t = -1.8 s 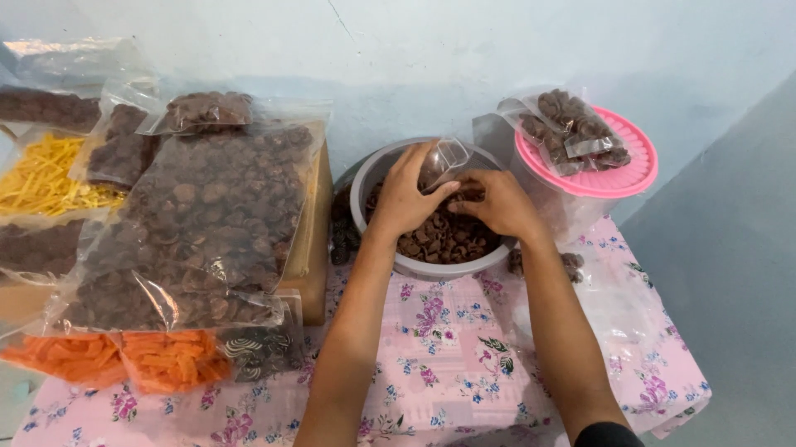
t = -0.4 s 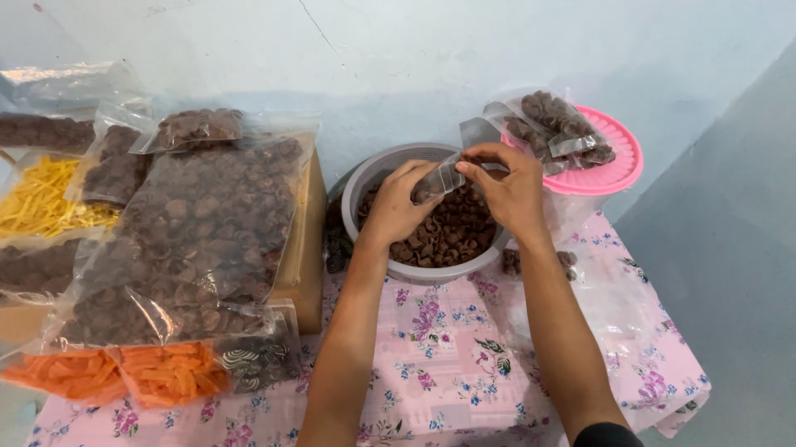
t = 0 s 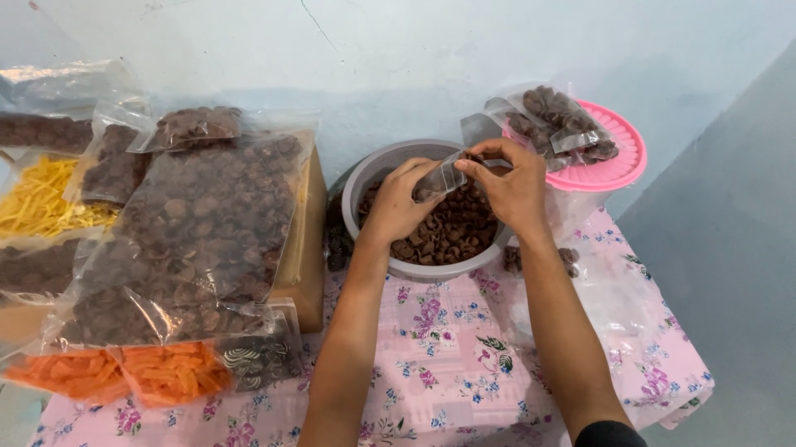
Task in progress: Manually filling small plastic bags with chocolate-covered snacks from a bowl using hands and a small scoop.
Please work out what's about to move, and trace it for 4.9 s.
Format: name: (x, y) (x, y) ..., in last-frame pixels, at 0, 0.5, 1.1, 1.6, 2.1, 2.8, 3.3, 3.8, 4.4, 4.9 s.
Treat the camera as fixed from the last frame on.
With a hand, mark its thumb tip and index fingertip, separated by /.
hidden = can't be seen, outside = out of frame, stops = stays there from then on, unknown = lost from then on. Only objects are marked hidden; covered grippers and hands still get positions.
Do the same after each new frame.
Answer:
small clear plastic bag of chocolate snacks: (439, 179) (441, 180) (440, 187) (435, 178) (432, 181) (425, 165) (438, 170) (438, 174) (432, 172) (443, 174)
left hand: (446, 192)/(445, 162) (448, 195)/(447, 164) (462, 209)/(454, 171) (449, 192)/(444, 168) (442, 189)/(451, 165) (439, 180)/(427, 143) (463, 200)/(435, 141) (454, 199)/(441, 148) (438, 200)/(432, 159) (440, 197)/(438, 160)
right hand: (461, 156)/(471, 149) (462, 155)/(474, 150) (453, 155)/(469, 154) (455, 154)/(457, 151) (443, 178)/(447, 174) (454, 159)/(468, 125) (423, 240)/(434, 207) (433, 250)/(447, 229) (427, 208)/(440, 210) (360, 263)/(374, 266)

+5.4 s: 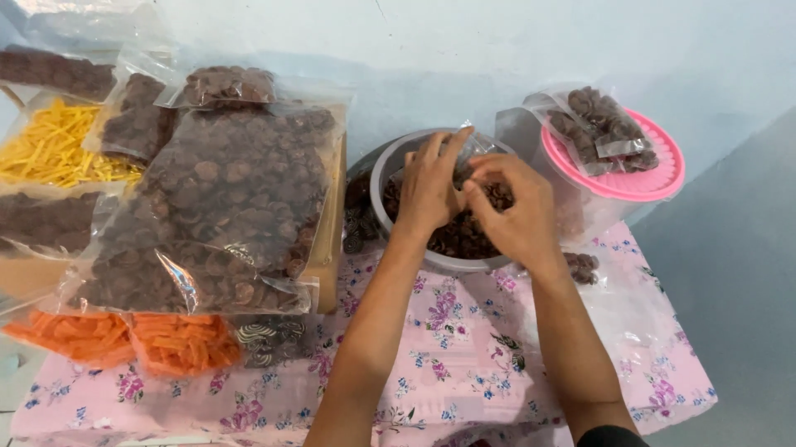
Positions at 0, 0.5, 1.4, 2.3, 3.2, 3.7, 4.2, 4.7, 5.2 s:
small clear plastic bag of chocolate snacks: (468, 159) (473, 162) (462, 156) (476, 169) (476, 172) stops
left hand: (461, 190)/(471, 128) (475, 159)/(469, 119) (475, 166)/(471, 121) (480, 190)/(489, 127) (485, 192)/(496, 134) (494, 196)/(498, 137) (498, 197)/(493, 139) (499, 193)/(492, 136) (486, 191)/(499, 144)
right hand: (461, 186)/(471, 179) (469, 229)/(465, 218) (473, 221)/(482, 225) (511, 153)/(498, 141) (497, 162)/(500, 142) (499, 153)/(500, 143) (499, 151)/(500, 144) (499, 153)/(491, 150) (513, 151)/(477, 154)

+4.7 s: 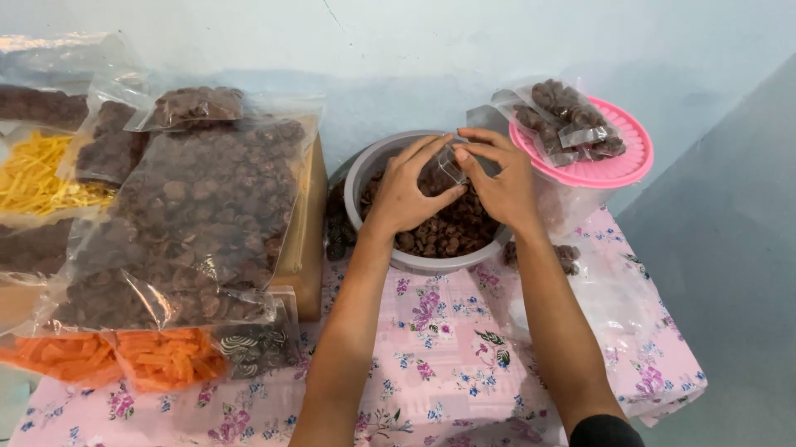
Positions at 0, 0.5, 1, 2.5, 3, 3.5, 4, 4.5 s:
small clear plastic bag of chocolate snacks: (442, 170) (445, 173) (448, 174) (427, 142) (426, 143) (422, 147) (424, 150) (444, 163)
left hand: (465, 189)/(454, 134) (455, 188)/(462, 142) (463, 195)/(465, 143) (440, 159)/(428, 121) (441, 157)/(428, 129) (456, 166)/(420, 125) (435, 166)/(430, 128) (459, 194)/(446, 145)
right hand: (460, 150)/(453, 147) (468, 147)/(440, 152) (467, 150)/(449, 163) (436, 230)/(438, 219) (420, 241)/(434, 229) (437, 217)/(443, 205) (461, 180)/(461, 166) (480, 142)/(485, 126)

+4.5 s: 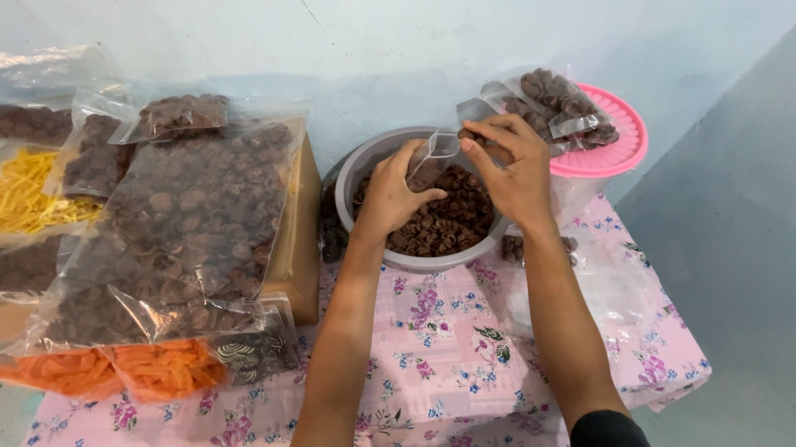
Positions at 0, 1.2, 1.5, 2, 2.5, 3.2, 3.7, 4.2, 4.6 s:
small clear plastic bag of chocolate snacks: (430, 160) (436, 165) (436, 167) (435, 169) (433, 167) (442, 152) (447, 154) (445, 155) (440, 162)
left hand: (448, 191)/(432, 142) (440, 188)/(442, 151) (443, 190)/(443, 156) (442, 193)/(439, 154) (446, 189)/(444, 146) (428, 176)/(426, 114) (437, 187)/(429, 136) (440, 191)/(426, 124) (442, 191)/(430, 125)
right hand: (464, 138)/(469, 121) (464, 138)/(466, 135) (463, 137)/(461, 140) (461, 141)/(459, 153) (450, 155)/(456, 149) (453, 154)/(455, 159) (465, 134)/(455, 132) (441, 159)/(458, 138) (451, 168)/(443, 158)

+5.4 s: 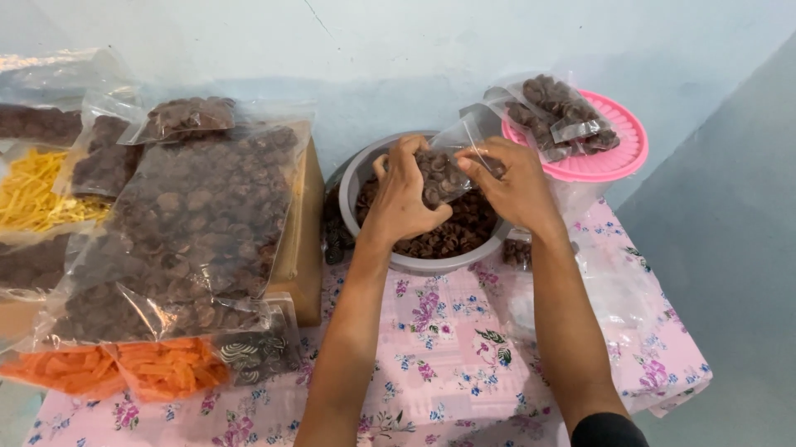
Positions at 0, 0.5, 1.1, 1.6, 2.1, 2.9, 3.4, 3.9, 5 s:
small clear plastic bag of chocolate snacks: (448, 168) (444, 173) (423, 155) (426, 153) (445, 167) (449, 172) (445, 171) stops
left hand: (442, 203)/(430, 150) (457, 205)/(443, 135) (438, 167)/(408, 119) (445, 171)/(409, 117) (431, 190)/(440, 137) (442, 192)/(451, 137) (446, 197)/(442, 142) (463, 204)/(439, 131) (466, 207)/(440, 140)
right hand: (458, 162)/(455, 157) (452, 172)/(437, 159) (493, 128)/(486, 124) (433, 227)/(443, 197) (420, 243)/(427, 202) (423, 234)/(434, 192) (460, 227)/(458, 217) (461, 229)/(460, 227) (474, 241)/(470, 225)

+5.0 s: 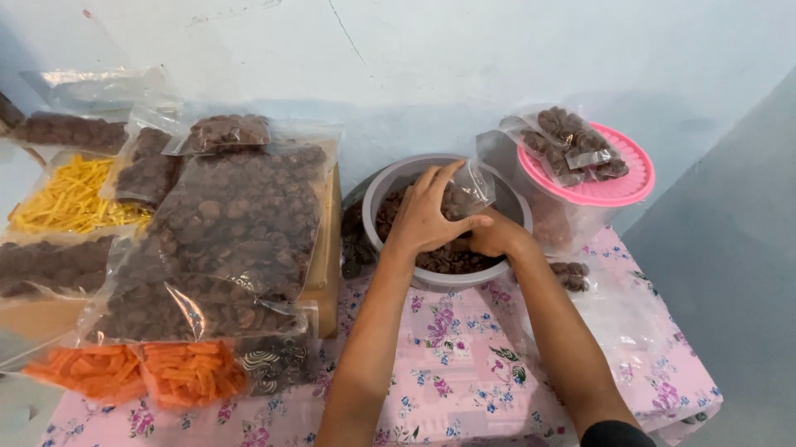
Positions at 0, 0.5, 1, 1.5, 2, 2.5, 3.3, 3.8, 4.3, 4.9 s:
right hand: (485, 258)/(482, 243) (460, 232)/(456, 216) (471, 209)/(470, 204) (485, 169)/(488, 159) (482, 174)/(483, 162) (480, 178)/(487, 167) (484, 180)/(493, 176) (479, 196)/(483, 182) (473, 243)/(471, 236) (451, 230)/(452, 219)

